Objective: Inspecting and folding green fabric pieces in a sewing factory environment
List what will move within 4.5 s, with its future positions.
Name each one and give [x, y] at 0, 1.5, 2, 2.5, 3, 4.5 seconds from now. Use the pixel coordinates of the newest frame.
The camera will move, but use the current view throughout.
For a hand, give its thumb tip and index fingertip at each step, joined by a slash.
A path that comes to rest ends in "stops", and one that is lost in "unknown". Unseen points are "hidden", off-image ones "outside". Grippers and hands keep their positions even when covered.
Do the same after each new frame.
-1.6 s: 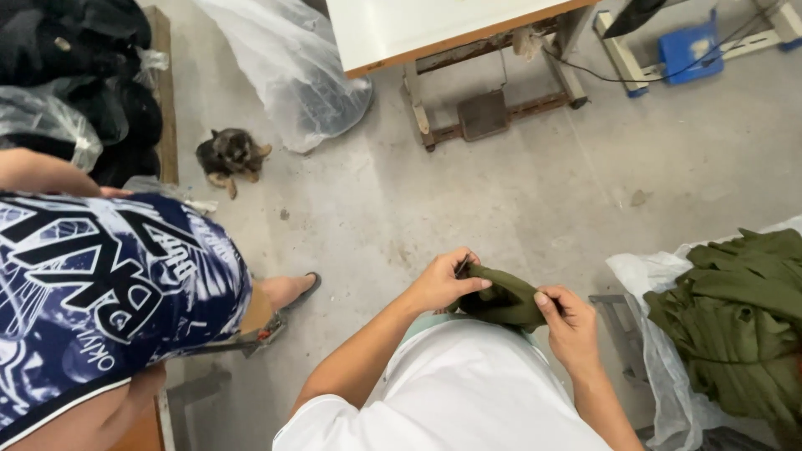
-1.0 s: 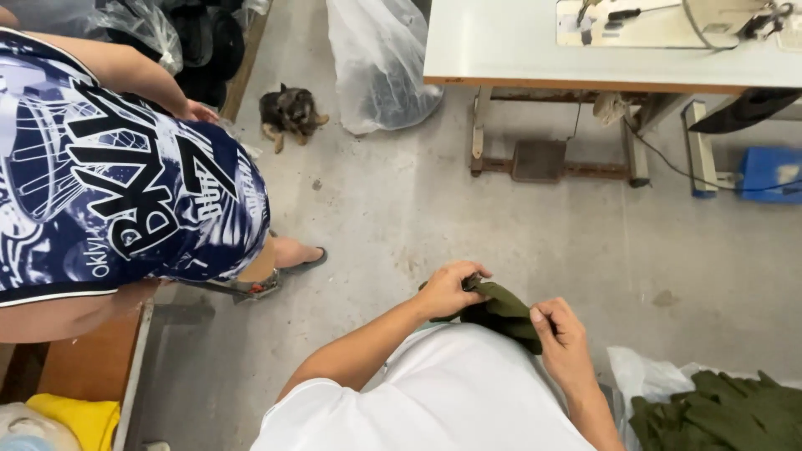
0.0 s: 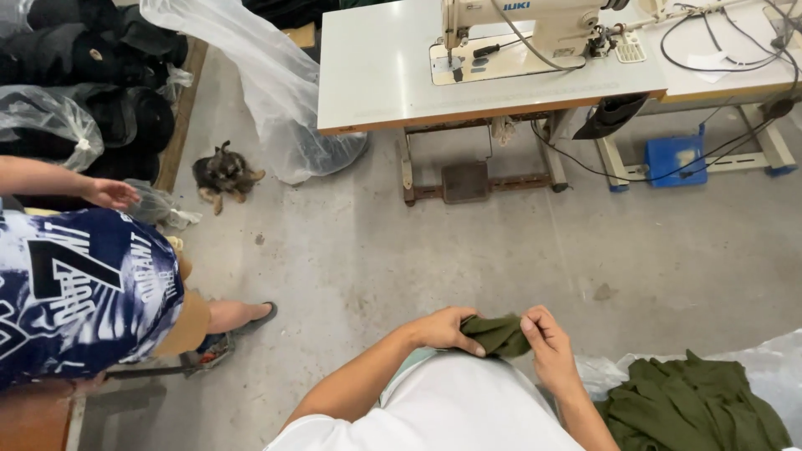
olive green fabric piece: [497, 335] [427, 335] [346, 280] [253, 243] [216, 284] outside
small dark thread snips: hidden [403, 368] [341, 326] [279, 286] hidden hidden
left hand: [484, 353]/[488, 327] [416, 317]/[412, 302] [345, 279]/[349, 266] [270, 247]/[261, 238] [230, 268]/[213, 287] outside
right hand: [523, 319]/[521, 332] outside [553, 393]/[531, 358] [413, 208]/[368, 156] unknown

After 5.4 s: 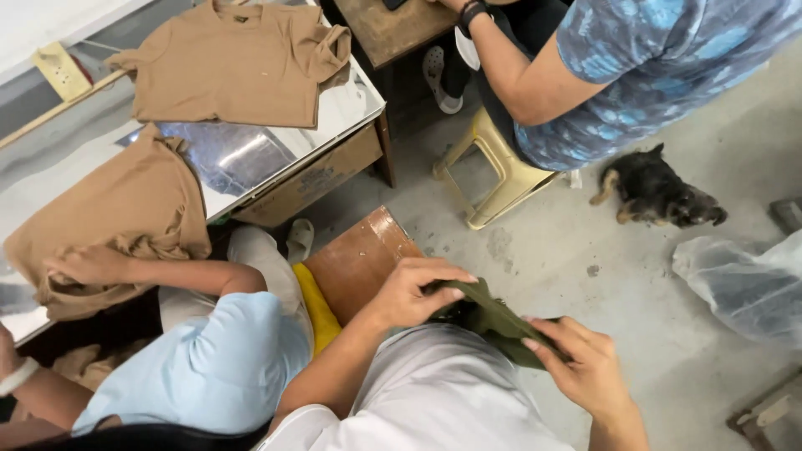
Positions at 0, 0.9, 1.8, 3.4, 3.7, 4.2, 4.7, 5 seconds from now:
olive green fabric piece: [496, 322] [513, 331] [517, 309] outside [458, 430] [493, 382] [503, 335] [478, 345]
small dark thread snips: hidden hidden [478, 304] hidden [324, 374] [305, 306] [328, 287] [347, 281]
left hand: [464, 291]/[475, 279] [485, 295]/[497, 295] [475, 301]/[496, 293] outside [339, 424]/[347, 398] [337, 319]/[333, 314] [365, 286]/[360, 285] [379, 283]/[375, 284]
right hand: [530, 343]/[528, 322] [535, 336]/[538, 329] [538, 345]/[543, 336] outside outside [546, 339]/[552, 323] [635, 297]/[624, 290] [550, 290]/[547, 281]

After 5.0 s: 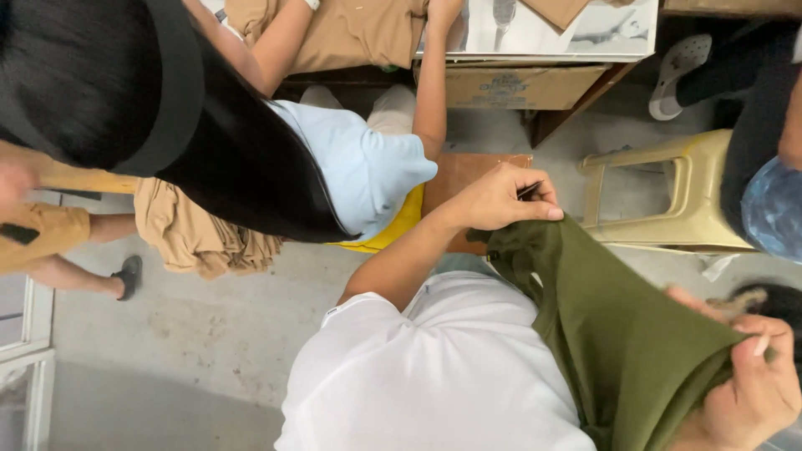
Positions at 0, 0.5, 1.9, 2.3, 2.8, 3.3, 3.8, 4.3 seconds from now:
olive green fabric piece: [614, 332] [591, 325] [597, 303] [623, 351] outside outside outside outside
small dark thread snips: [528, 192] [539, 205] [521, 231] [518, 314] [419, 416] outside outside outside
left hand: [559, 214]/[548, 213] [573, 226]/[563, 225] [524, 248]/[551, 229] [525, 329]/[538, 323] [447, 406]/[445, 402] outside outside outside
right hand: [754, 340]/[740, 331] [642, 313]/[642, 283] [628, 278]/[605, 259] [650, 312]/[617, 299] [586, 405]/[567, 422] outside outside outside

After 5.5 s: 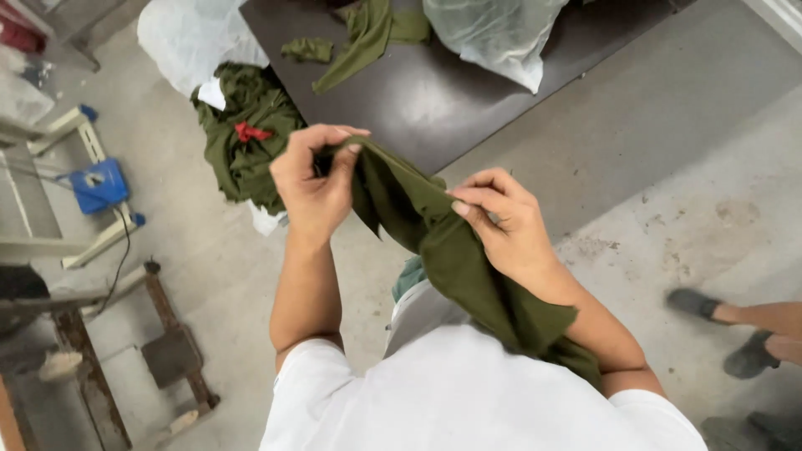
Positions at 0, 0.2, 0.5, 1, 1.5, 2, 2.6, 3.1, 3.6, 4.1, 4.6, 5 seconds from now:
olive green fabric piece: [464, 257] [414, 138] [368, 52] outside [402, 44] [418, 66] [425, 59] [419, 65] [416, 65] [414, 67] [396, 50] outside
small dark thread snips: [322, 160] [278, 35] outside outside [334, 17] [337, 57] [366, 37] [401, 39] [399, 44] [396, 44] [316, 33] outside
left hand: [362, 140]/[346, 138] outside outside outside outside/[352, 24] [339, 39]/[346, 37] [372, 37]/[348, 17] [410, 46]/[388, 33] [409, 48]/[385, 35] [406, 50]/[382, 37] [337, 32]/[326, 21] outside
right hand: [459, 200]/[451, 196] [462, 97]/[459, 84] outside outside outside [397, 12]/[395, 25] [400, 17]/[399, 33] [408, 36]/[403, 44] [403, 33]/[390, 44] [403, 35]/[392, 43] [416, 16]/[414, 29] outside

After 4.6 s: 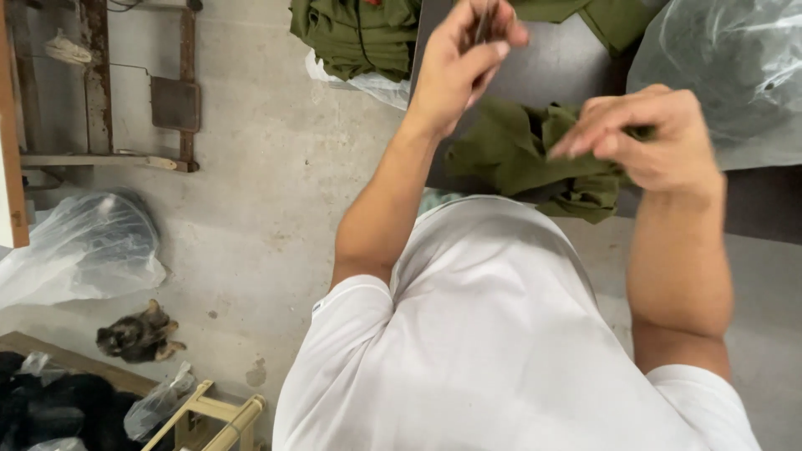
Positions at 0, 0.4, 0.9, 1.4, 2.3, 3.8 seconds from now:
olive green fabric piece: [536, 157] [629, 191] [603, 146] [580, 157] [589, 168] [556, 137]
small dark thread snips: [482, 28] [586, 80] [556, 107] [547, 96] [563, 95] [621, 184]
left hand: [507, 46]/[506, 26] [629, 98]/[631, 97] [581, 129]/[592, 91] [567, 126]/[568, 112] [591, 108]/[569, 118] [612, 205]/[628, 152]
right hand: [590, 152]/[577, 151] outside [671, 156]/[700, 135] [655, 168]/[648, 135] [663, 182]/[635, 151] [654, 186]/[618, 139]

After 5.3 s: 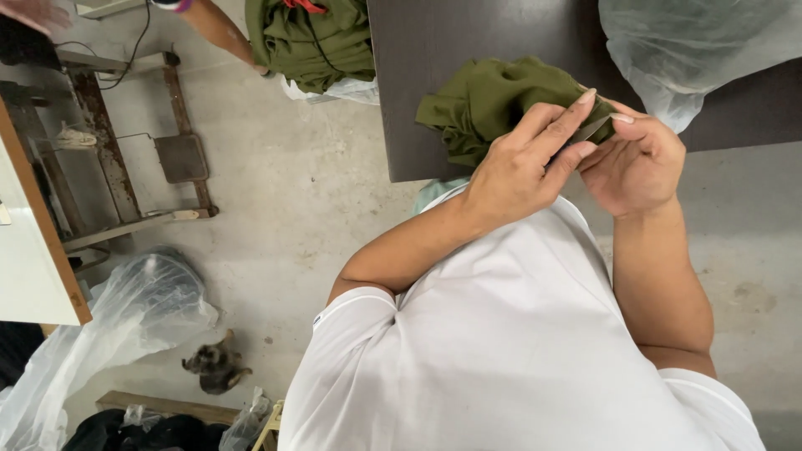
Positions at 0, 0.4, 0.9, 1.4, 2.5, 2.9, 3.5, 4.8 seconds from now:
olive green fabric piece: [501, 103] [494, 101] [496, 100] [497, 100] [485, 100] [526, 126] [487, 98] [489, 110]
small dark thread snips: [589, 130] [576, 131] [584, 132] [584, 132] [570, 129] [474, 109] [567, 118] [562, 84]
left hand: [583, 146]/[587, 98] [573, 145]/[576, 99] [575, 149]/[581, 103] [576, 148]/[583, 102] [574, 144]/[575, 98] [502, 105]/[497, 48] [579, 123]/[585, 103] [579, 75]/[576, 74]
right hand: [617, 125]/[605, 141] [607, 121]/[560, 99] [605, 125]/[555, 85] [603, 124]/[555, 81] [589, 143]/[609, 154] [557, 143]/[532, 110] [583, 128]/[566, 108] [577, 92]/[573, 92]

